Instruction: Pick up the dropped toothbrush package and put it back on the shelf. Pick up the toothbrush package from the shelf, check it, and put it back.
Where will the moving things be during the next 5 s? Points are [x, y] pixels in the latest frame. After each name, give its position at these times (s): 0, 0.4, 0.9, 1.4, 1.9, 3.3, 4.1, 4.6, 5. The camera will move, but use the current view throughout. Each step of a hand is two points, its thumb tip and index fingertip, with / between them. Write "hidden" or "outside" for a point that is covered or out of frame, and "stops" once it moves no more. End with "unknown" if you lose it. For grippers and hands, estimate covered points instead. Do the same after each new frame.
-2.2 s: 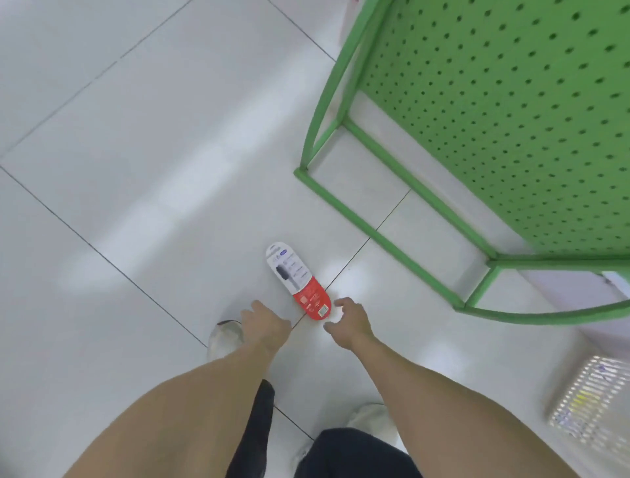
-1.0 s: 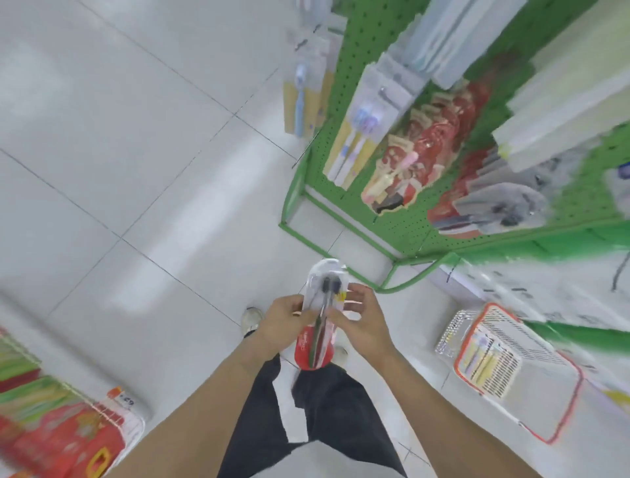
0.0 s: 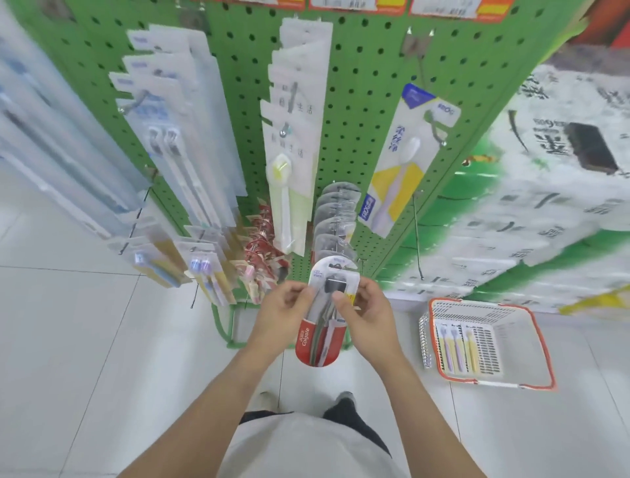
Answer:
red and white Colgate toothbrush twin pack: [326, 311] [329, 299] [338, 267] [337, 267] [333, 277] stops
red and white Colgate toothbrush twin pack: hidden hidden hidden hidden hidden hidden [298, 292] [296, 328] [312, 334]
left hand: [311, 289]/[313, 291] [317, 275]/[312, 277] [345, 263]/[319, 232] [342, 268]/[320, 234] [299, 261]/[299, 244] [298, 252]/[298, 257] [291, 295]/[291, 308] [277, 319]/[282, 328] [287, 322]/[291, 326]
right hand: [334, 293]/[342, 282] [334, 286]/[341, 279] [367, 267]/[361, 254] [347, 241]/[347, 237] [346, 238]/[344, 233] [335, 266]/[338, 243] [343, 259]/[342, 244] [348, 261]/[361, 242] [334, 326]/[329, 320]

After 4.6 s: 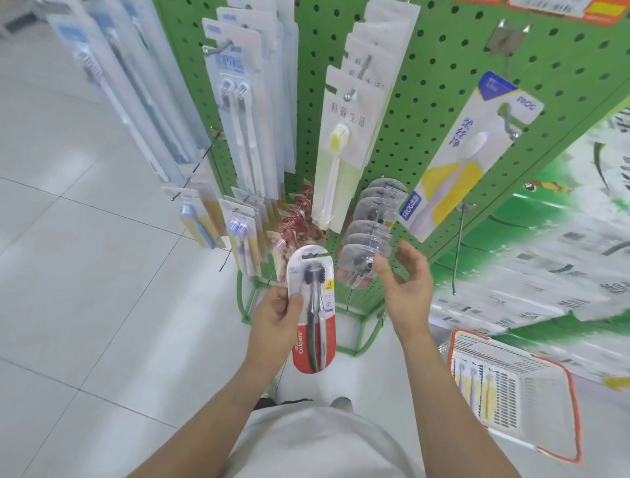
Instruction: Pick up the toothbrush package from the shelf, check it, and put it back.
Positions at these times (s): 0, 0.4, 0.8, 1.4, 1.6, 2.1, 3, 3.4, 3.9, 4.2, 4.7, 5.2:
red and white Colgate toothbrush twin pack: [312, 309] [326, 318] [324, 320] [332, 304] [335, 304] [333, 299] [295, 295] [281, 303] [291, 313] [291, 312] [310, 323] [306, 310]
left hand: [296, 295]/[299, 305] [306, 300]/[308, 306] [309, 288]/[322, 276] [311, 275]/[324, 272] [316, 285]/[325, 282] [324, 303]/[332, 301] [315, 292]/[296, 269] [268, 284]/[280, 274] [280, 290]/[290, 281] [288, 292]/[293, 281] [308, 304]/[310, 290] [288, 281]/[302, 283]
right hand: [379, 256]/[397, 241] [351, 315]/[347, 309] [335, 334]/[331, 321] [342, 355]/[333, 329] [345, 357]/[335, 332] [348, 354]/[344, 330] [324, 344]/[323, 325] [310, 329]/[318, 297] [325, 345]/[319, 327] [324, 347]/[321, 331] [323, 336]/[322, 327] [328, 332]/[323, 325]

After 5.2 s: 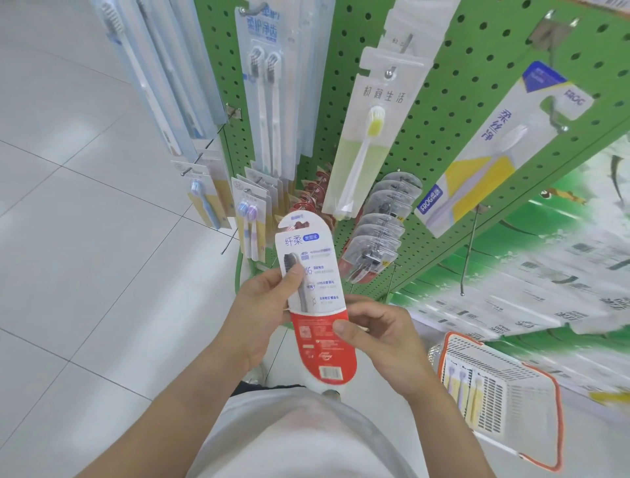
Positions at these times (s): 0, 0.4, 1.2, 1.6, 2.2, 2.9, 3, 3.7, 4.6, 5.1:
red and white Colgate toothbrush twin pack: [316, 298] [325, 295] [375, 297] [393, 288] [404, 260] [408, 264] [408, 264] [399, 256] stops
left hand: [300, 266]/[312, 270] [315, 288]/[294, 266] [346, 281]/[351, 281] [365, 270]/[364, 238] [394, 256]/[389, 214] [390, 250]/[381, 211] [391, 251]/[378, 210] [389, 246]/[385, 209] [391, 248]/[375, 208] [390, 248]/[377, 207]
right hand: [336, 321]/[331, 315] [322, 321]/[327, 311] [376, 283]/[371, 282] [379, 278]/[376, 284] [381, 271]/[377, 276] [386, 267]/[383, 270] [384, 268]/[381, 270] [408, 224]/[410, 222] [403, 216]/[415, 210] [402, 222]/[414, 233]

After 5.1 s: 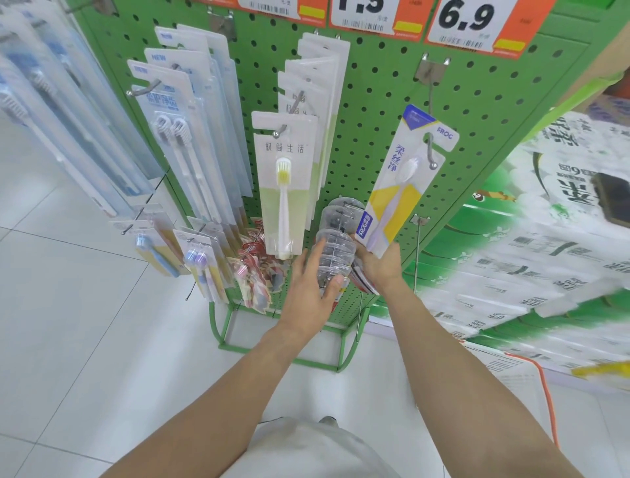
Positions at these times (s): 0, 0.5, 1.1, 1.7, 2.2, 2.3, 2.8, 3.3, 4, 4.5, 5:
red and white Colgate toothbrush twin pack: [362, 277] [356, 285] [335, 359] [324, 372] [341, 366] [343, 366] [346, 357] [344, 346] [354, 346] [338, 369] [336, 364]
left hand: [339, 273]/[322, 235] [337, 276]/[318, 239] [330, 334]/[324, 317] [320, 360]/[332, 367] [314, 371]/[327, 390] [315, 373]/[325, 389] [315, 382]/[327, 377] [310, 365]/[324, 359] [342, 395]/[345, 346] [319, 357]/[331, 343] [321, 358]/[331, 339]
right hand: [350, 244]/[363, 254] [367, 278]/[364, 279] [373, 332]/[376, 329] [355, 344]/[351, 333] [360, 362]/[356, 345] [362, 360]/[360, 346] [369, 353]/[365, 343] [362, 346]/[355, 337] [390, 317]/[367, 315] [338, 349]/[341, 328] [362, 329]/[356, 315]

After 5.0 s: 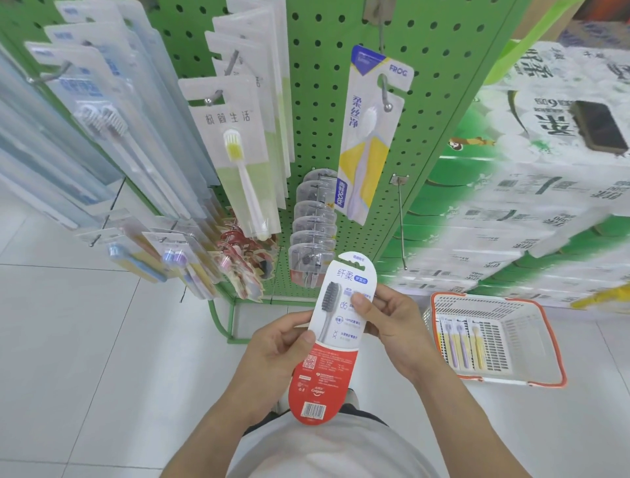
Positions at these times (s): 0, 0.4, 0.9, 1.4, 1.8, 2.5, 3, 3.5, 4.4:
red and white Colgate toothbrush twin pack: [333, 338] [335, 337] [340, 325] [344, 339] [345, 345] [319, 327] [322, 319] [313, 291] [323, 260]
left hand: [315, 335]/[323, 315] [318, 327]/[324, 311] [346, 370]/[337, 333] [325, 389]/[332, 366] [318, 387]/[325, 364] [325, 356]/[304, 295] [319, 349]/[311, 352] [308, 299]/[301, 295] [328, 262]/[326, 234]
right hand: [354, 299]/[346, 286] [330, 344]/[338, 290] [352, 311]/[358, 288] [350, 317]/[362, 279] [355, 300]/[366, 292] [352, 311]/[346, 286] [330, 324]/[330, 300] [318, 284]/[327, 272] [318, 286]/[329, 269]

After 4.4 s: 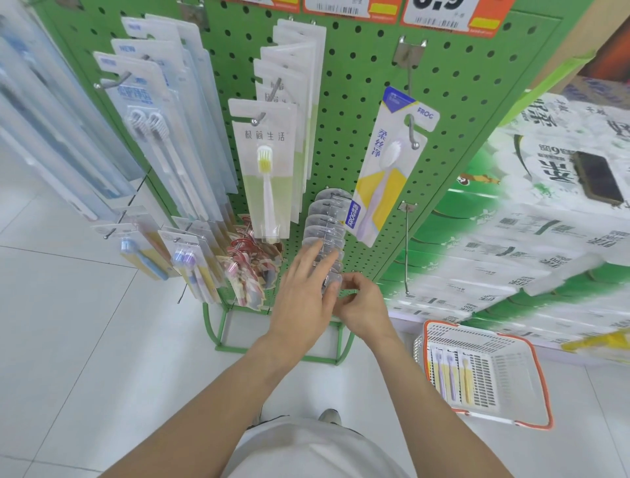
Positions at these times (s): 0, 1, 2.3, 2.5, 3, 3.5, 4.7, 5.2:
red and white Colgate toothbrush twin pack: hidden hidden hidden hidden [348, 256] [374, 340] [338, 380] [366, 367]
left hand: [334, 279]/[334, 251] [332, 277]/[334, 257] [333, 273]/[332, 256] [338, 275]/[335, 255] [336, 277]/[332, 255] [365, 344]/[360, 336] [323, 389]/[328, 405] [379, 437]/[367, 381]
right hand: [321, 301]/[333, 285] [342, 232]/[348, 227] [342, 234]/[341, 235] [343, 232]/[340, 230] [367, 264]/[362, 261] [388, 331]/[385, 332] [356, 358]/[369, 348] [379, 338]/[348, 346]

